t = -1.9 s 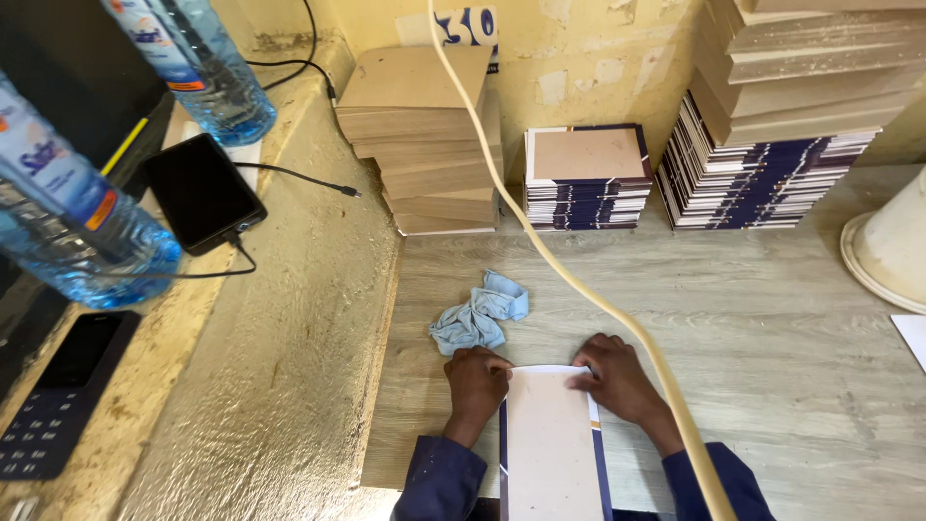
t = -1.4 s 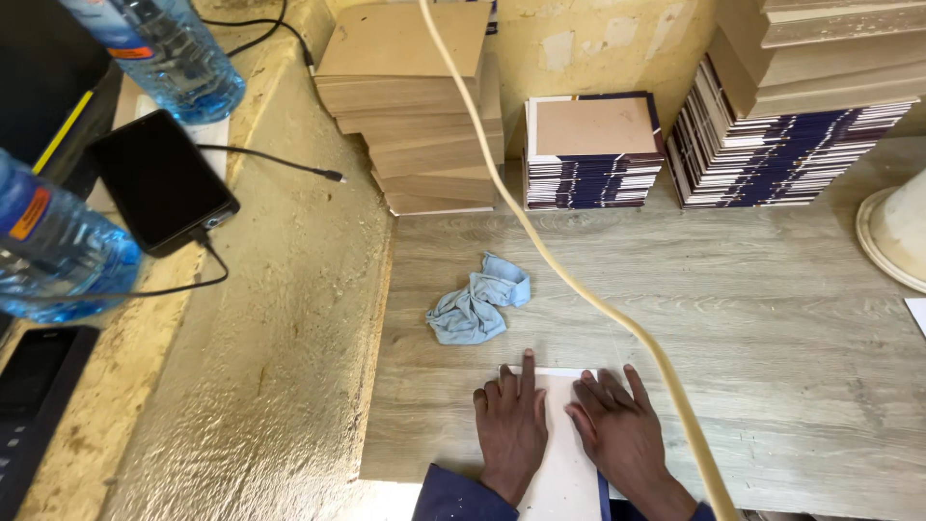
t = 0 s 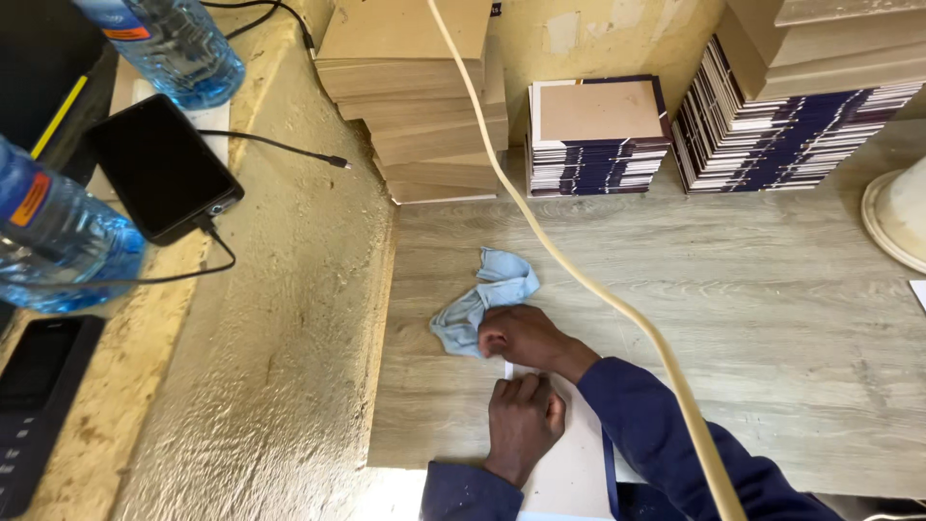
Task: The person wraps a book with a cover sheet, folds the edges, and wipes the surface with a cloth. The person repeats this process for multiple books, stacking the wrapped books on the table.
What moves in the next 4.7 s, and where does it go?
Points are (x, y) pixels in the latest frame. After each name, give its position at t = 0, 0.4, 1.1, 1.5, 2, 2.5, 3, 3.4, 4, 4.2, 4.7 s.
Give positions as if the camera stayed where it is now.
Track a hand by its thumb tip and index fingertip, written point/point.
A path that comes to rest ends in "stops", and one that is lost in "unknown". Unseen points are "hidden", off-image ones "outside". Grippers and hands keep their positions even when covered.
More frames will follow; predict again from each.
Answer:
book cover board with navy and white wrap: (564, 446) (561, 442) (566, 445) (568, 447) (564, 432) (567, 437) (567, 432) (574, 436) (573, 433) (575, 437) (559, 425)
light blue cloth: (477, 304) (471, 294) (539, 282) (548, 277) stops
left hand: (548, 401)/(547, 393) (519, 401)/(512, 379) unknown
right hand: (495, 352)/(491, 360) (484, 342)/(474, 319) (532, 275)/(541, 239) (552, 416)/(572, 392) (594, 371)/(575, 364) (594, 369)/(588, 351) (596, 360)/(588, 356) (610, 355)/(601, 363) (622, 361)/(619, 375) (618, 365)/(615, 376) (581, 356)/(574, 355)

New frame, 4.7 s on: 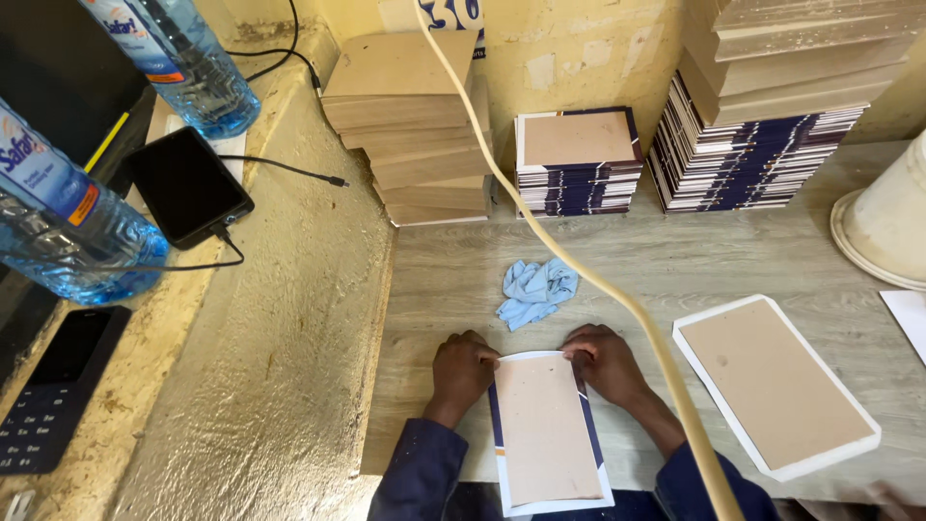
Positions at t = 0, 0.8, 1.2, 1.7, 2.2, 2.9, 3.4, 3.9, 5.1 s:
light blue cloth: (537, 291) (537, 291) (537, 291) (537, 291) (537, 291) (537, 291) (537, 291) (537, 291) (523, 329)
left hand: (495, 367)/(500, 366) (489, 379)/(496, 375) (481, 373)/(497, 357) (485, 360)/(491, 354) (480, 364)/(494, 359) (499, 372)/(499, 375) (491, 380)/(498, 391) (493, 379)/(501, 378) (507, 390)/(509, 360)
right hand: (567, 362)/(560, 362) (538, 390)/(546, 370) (538, 386)/(544, 357) (559, 372)/(559, 353) (587, 353)/(577, 349) (589, 358)/(579, 356) (590, 361)/(589, 381) (572, 367)/(569, 371) (527, 358)/(537, 364)

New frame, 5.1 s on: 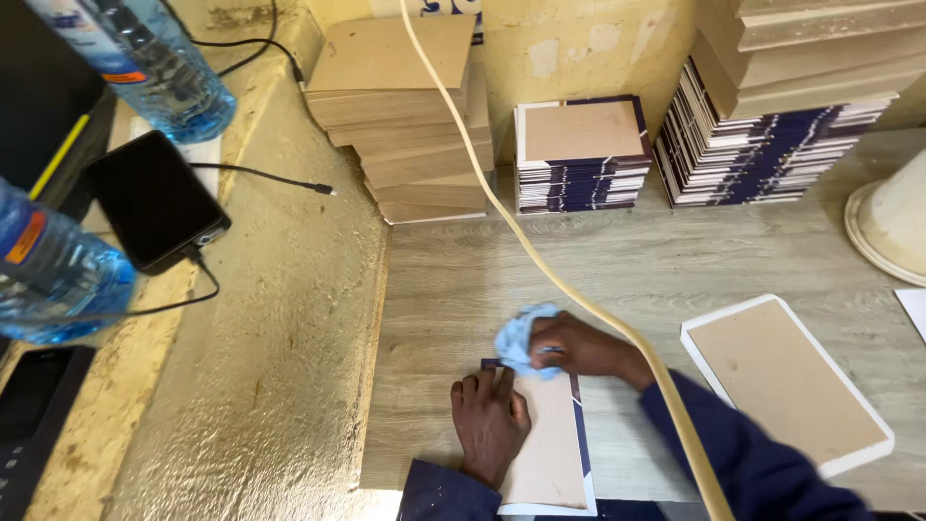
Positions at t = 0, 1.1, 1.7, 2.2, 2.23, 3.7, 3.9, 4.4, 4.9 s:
book cover board with navy and white wrap: (543, 439) (541, 418) (537, 408) (515, 385) (515, 386) (580, 131) stops
book cover board with white-edged wrap: (787, 386) (787, 386) (787, 386) (787, 386) (787, 386) (787, 386) (787, 386) (768, 382) (784, 381)
light blue cloth: (527, 340) (607, 318) (608, 309) stops
left hand: (511, 402)/(512, 371) (504, 497)/(517, 492) (521, 499)/(544, 509) (511, 481)/(533, 487) (516, 482)/(537, 485) (586, 356)/(588, 348) (642, 384)/(619, 391) (806, 509)/(795, 495) (813, 488)/(806, 487)
right hand: (531, 370)/(542, 375) (598, 334)/(603, 339) (607, 447)/(586, 432) (589, 453)/(567, 433) (586, 438)/(570, 435) (590, 187)/(596, 190) (582, 217)/(572, 194) (829, 403)/(800, 391) (895, 428)/(879, 425)

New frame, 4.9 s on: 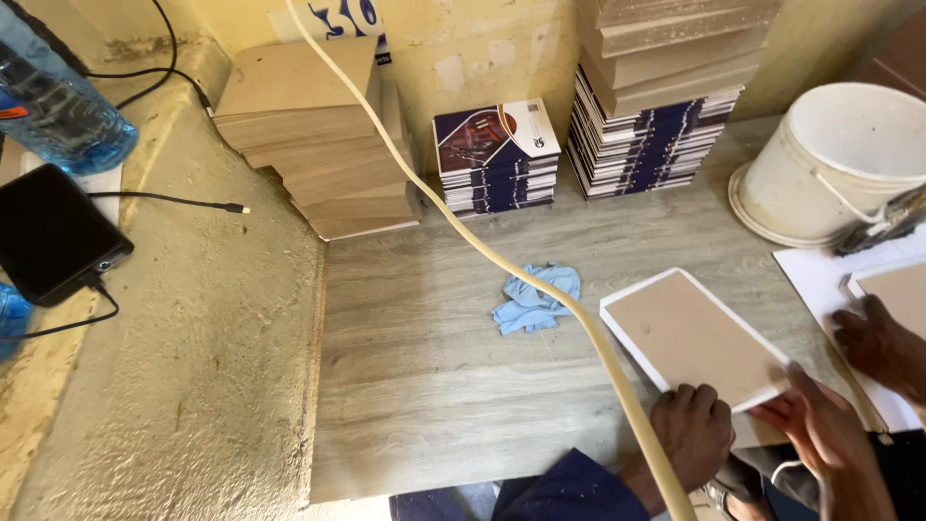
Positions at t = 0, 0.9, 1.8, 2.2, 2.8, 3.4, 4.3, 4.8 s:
book cover board with white-edged wrap: (694, 342) (501, 437) (497, 406) (497, 407) (500, 410) (497, 408) (502, 430) (548, 430)
light blue cloth: (537, 298) (537, 298) (537, 298) (537, 298) (513, 301) (562, 316) (469, 258) (469, 258)
left hand: (717, 430)/(712, 430) (452, 415)/(443, 409) (477, 390)/(472, 361) (478, 394)/(477, 360) (476, 392)/(477, 365) (474, 398)/(472, 361) (547, 511)/(518, 454) (479, 444)/(491, 421)
right hand: (782, 369)/(773, 369) (551, 399)/(539, 389) (491, 397)/(479, 371) (494, 391)/(503, 371) (489, 334)/(490, 336) (544, 357)/(546, 361) (513, 361)/(518, 368) (524, 418)/(517, 381)

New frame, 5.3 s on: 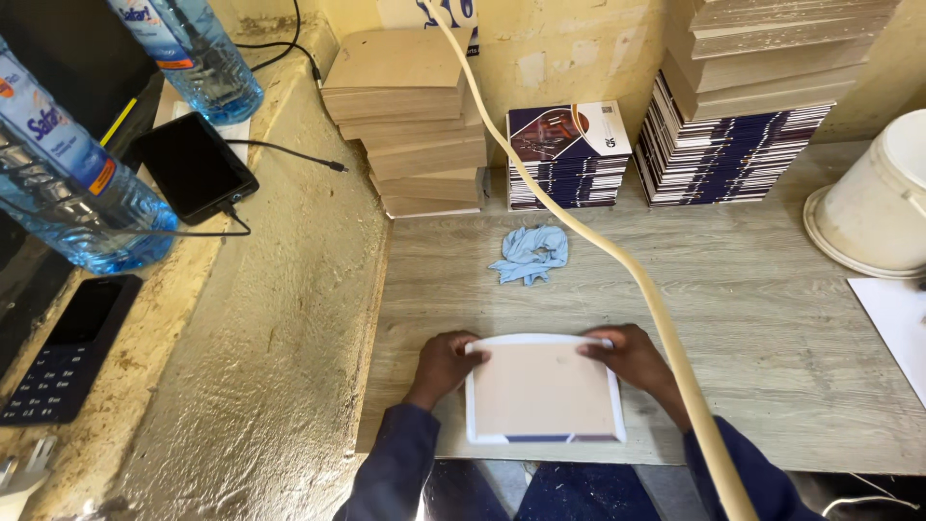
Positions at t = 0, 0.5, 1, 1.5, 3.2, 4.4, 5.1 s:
book cover board with white-edged wrap: (543, 388) (542, 377) (544, 380) (546, 383) (543, 437) (529, 436) (542, 422)
left hand: (491, 362)/(486, 353) (509, 370)/(512, 349) (523, 372)/(523, 344) (524, 372)/(522, 338) (560, 475)/(553, 488) (467, 393)/(467, 387) (477, 384)/(473, 373)
right hand: (579, 358)/(579, 347) (527, 363)/(522, 349) (532, 375)/(552, 342) (540, 348)/(561, 354) (548, 395)/(580, 396) (566, 369)/(553, 359) (577, 358)/(569, 368)

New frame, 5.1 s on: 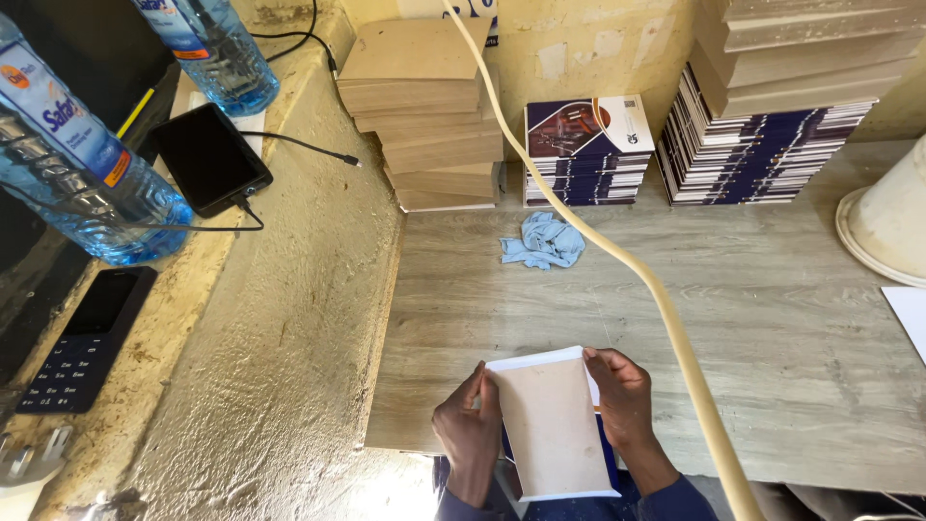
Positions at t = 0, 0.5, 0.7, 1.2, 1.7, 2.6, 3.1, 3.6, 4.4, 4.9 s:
book cover board with white-edged wrap: (553, 426) (564, 435) (558, 444) (545, 415) (548, 414) (552, 410) (540, 412) (521, 438) (555, 435) (549, 434)
light blue cloth: (544, 242) (544, 242) (544, 242) (544, 242) (540, 237) (550, 322) (460, 309) (539, 314) stops
left hand: (487, 385)/(484, 373) (505, 394)/(512, 393) (517, 393)/(524, 392) (504, 351)/(513, 340) (530, 372)/(528, 344) (531, 375)/(531, 361) (582, 474)/(576, 489) (555, 481)/(538, 486) (488, 397)/(494, 416) (495, 388)/(493, 383)
right hand: (590, 362)/(582, 372) (604, 368)/(597, 367) (604, 388)/(593, 393) (549, 368)/(561, 347) (573, 264)/(558, 250) (588, 350)/(588, 349) (480, 363)/(470, 344) (556, 387)/(583, 387) (575, 375)/(573, 357) (587, 375)/(582, 373)

